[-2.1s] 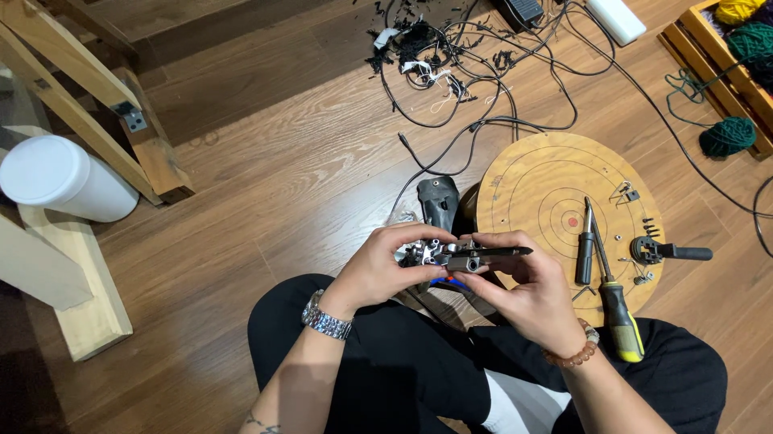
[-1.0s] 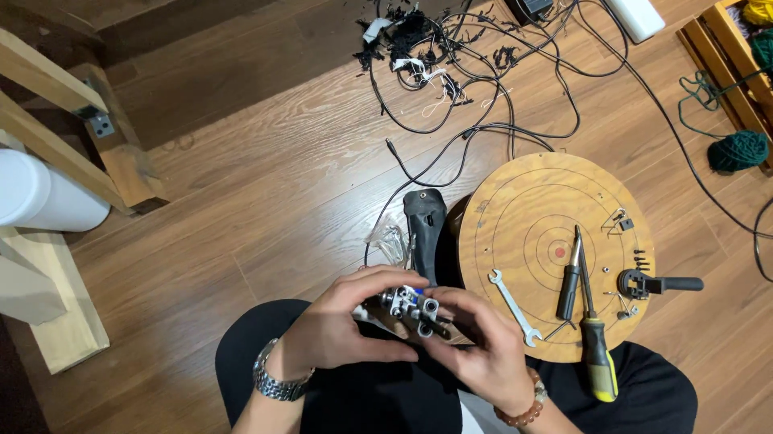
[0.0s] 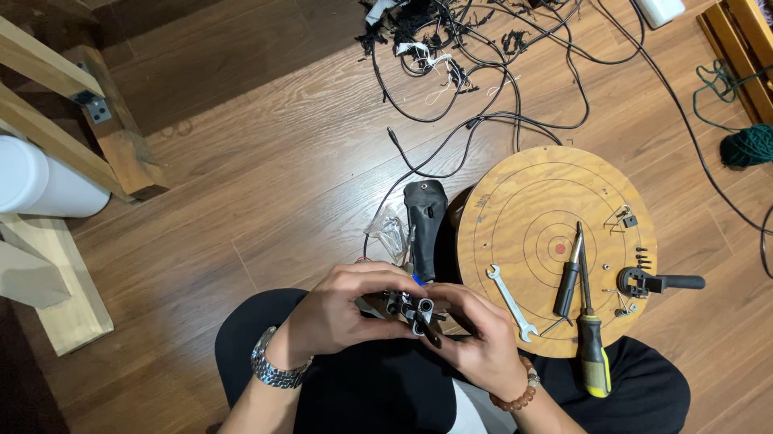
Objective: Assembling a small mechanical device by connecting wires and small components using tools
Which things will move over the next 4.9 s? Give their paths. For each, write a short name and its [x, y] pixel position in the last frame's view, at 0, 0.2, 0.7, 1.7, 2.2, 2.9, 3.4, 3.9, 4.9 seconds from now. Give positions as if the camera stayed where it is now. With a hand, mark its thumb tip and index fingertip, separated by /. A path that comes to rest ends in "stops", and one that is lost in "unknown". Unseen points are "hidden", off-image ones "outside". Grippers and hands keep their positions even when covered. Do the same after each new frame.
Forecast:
black and silver mechanical assembly: [408, 309] [410, 308] [408, 304] [409, 307] [407, 306] [408, 311] [409, 306] [403, 306] [387, 310]
left hand: [414, 332]/[421, 294] [415, 333]/[423, 291] [415, 325]/[424, 292] [412, 327]/[422, 292] [412, 328]/[421, 292] [430, 330]/[441, 303] [429, 335]/[439, 288] [422, 332]/[427, 297] [402, 339]/[409, 299]
right hand: [421, 327]/[428, 298] [421, 325]/[428, 297] [420, 327]/[430, 288] [429, 304]/[424, 291] [426, 306]/[419, 292] [434, 307]/[420, 291] [430, 311]/[416, 286] [429, 315]/[425, 294] [409, 328]/[415, 316]

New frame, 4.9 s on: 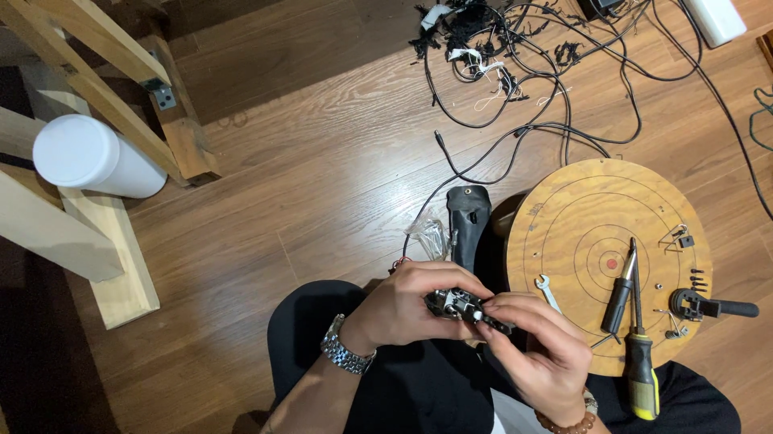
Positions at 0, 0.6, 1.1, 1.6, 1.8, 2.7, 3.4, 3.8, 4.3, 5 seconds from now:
black and silver mechanical assembly: [461, 306] [455, 305] [456, 305] [459, 302] [459, 301] [461, 306] [475, 313] [470, 313] [480, 315] [475, 309]
left hand: [479, 336]/[487, 297] [473, 332]/[481, 296] [467, 327]/[482, 291] [456, 319]/[470, 285] [458, 319]/[464, 288] [451, 313]/[457, 293] [483, 318]/[485, 315] [478, 329]/[479, 305] [475, 320]/[477, 310] [457, 319]/[467, 302]
right hand: [481, 326]/[488, 315] [475, 324]/[480, 312] [476, 324]/[481, 311] [463, 334]/[482, 289] [459, 324]/[469, 288] [462, 330]/[472, 293] [469, 323]/[473, 294] stops

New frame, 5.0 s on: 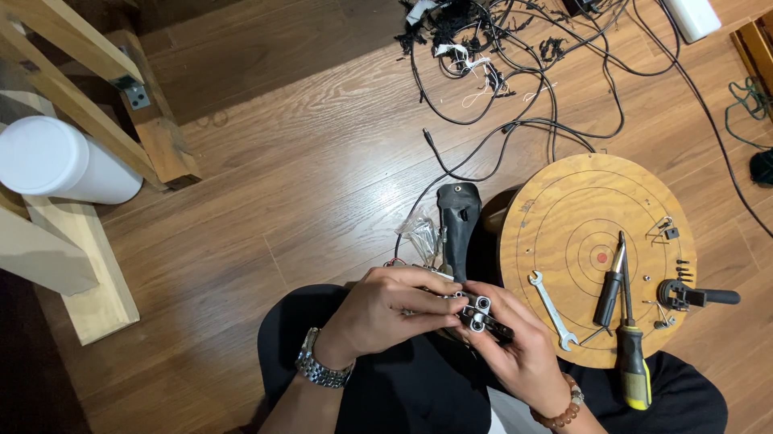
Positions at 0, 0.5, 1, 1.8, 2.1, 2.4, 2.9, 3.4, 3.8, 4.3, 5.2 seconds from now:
left hand: [456, 321]/[465, 303] [457, 323]/[463, 312] [458, 325]/[464, 315] [454, 317]/[459, 311] [451, 316]/[457, 310] [453, 321]/[460, 302] [455, 326]/[463, 303] [457, 330]/[467, 307] [454, 334]/[473, 284] [472, 326]/[482, 290] [472, 328]/[486, 290]
right hand: [465, 326]/[467, 289] [467, 326]/[465, 292] [459, 326]/[458, 291] [460, 331]/[466, 289] [478, 341]/[484, 297] [474, 338]/[478, 292] [466, 340]/[472, 293] [468, 344]/[473, 298] [473, 341]/[482, 291] [479, 332]/[489, 293] [474, 330]/[489, 300]

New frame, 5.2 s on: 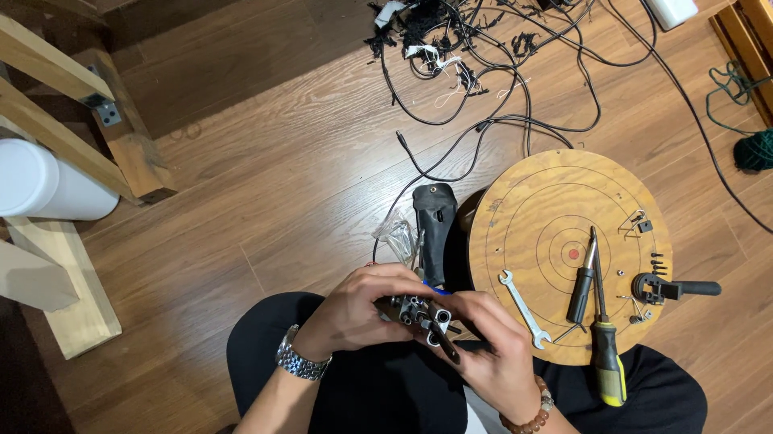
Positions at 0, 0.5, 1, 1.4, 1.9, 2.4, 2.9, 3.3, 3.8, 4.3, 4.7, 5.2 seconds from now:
left hand: [423, 334]/[436, 295] [418, 332]/[430, 294] [416, 332]/[428, 300] [418, 338]/[437, 296] [416, 334]/[433, 294] [418, 333]/[432, 297] [417, 335]/[428, 298] [421, 340]/[431, 301] [426, 349]/[438, 303] [414, 349]/[424, 305] stops

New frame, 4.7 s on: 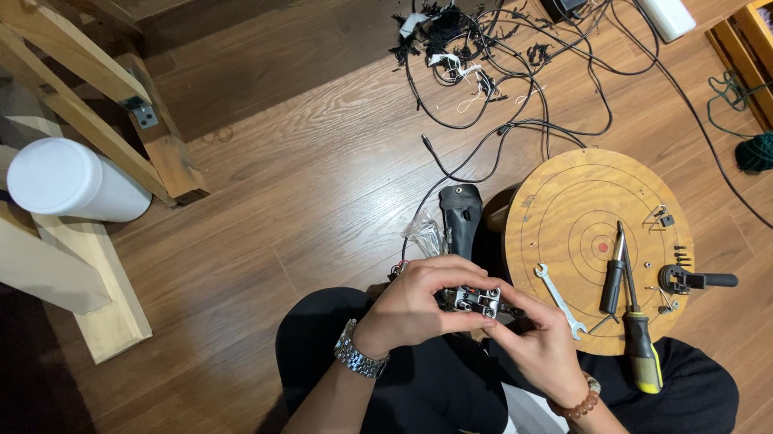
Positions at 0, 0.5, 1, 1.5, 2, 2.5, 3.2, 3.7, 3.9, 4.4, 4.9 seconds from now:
black and silver mechanical assembly: [473, 301] [471, 300] [474, 301] [470, 303] [480, 316] [468, 313] [470, 314] [464, 320] [461, 318] [467, 314] [471, 314]
left hand: [488, 320]/[496, 284] [486, 322]/[493, 286] [488, 317]/[499, 284] [492, 325]/[503, 297] [479, 331]/[487, 294] [467, 331]/[472, 291] [493, 346]/[501, 304] [454, 306]/[475, 278] [463, 307]/[475, 279] [499, 354]/[500, 299] [505, 350]/[508, 305]
right hand: [484, 319]/[487, 285] [481, 320]/[488, 284] [479, 320]/[490, 285] [511, 323]/[509, 292] [490, 324]/[482, 309] [453, 257]/[449, 252] [493, 318]/[482, 304] [494, 321]/[487, 305] stops

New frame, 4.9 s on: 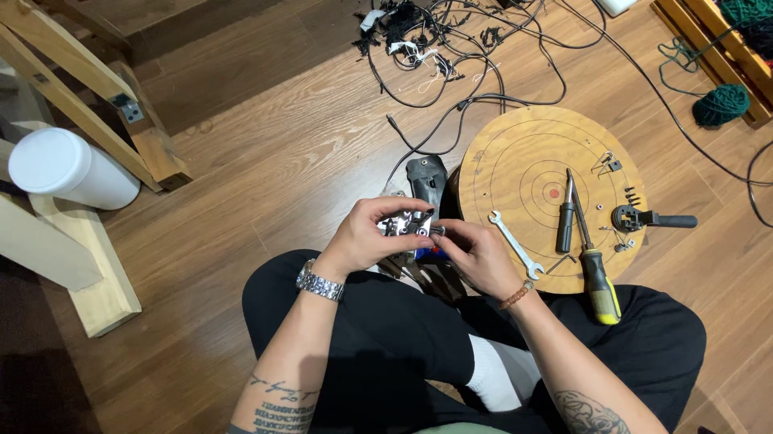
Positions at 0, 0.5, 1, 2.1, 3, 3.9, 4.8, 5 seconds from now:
left hand: [430, 246]/[431, 208] [431, 250]/[432, 211] [428, 247]/[431, 215] [424, 247]/[426, 220] [424, 246]/[424, 222] [423, 247]/[422, 223] [418, 253]/[424, 222] [410, 259]/[413, 216]
right hand: [434, 239]/[430, 223] [434, 240]/[430, 220] [435, 242]/[431, 223] [436, 242]/[437, 229] [436, 240]/[439, 228] [436, 242]/[437, 233] [434, 243]/[435, 238] [421, 251]/[428, 219]

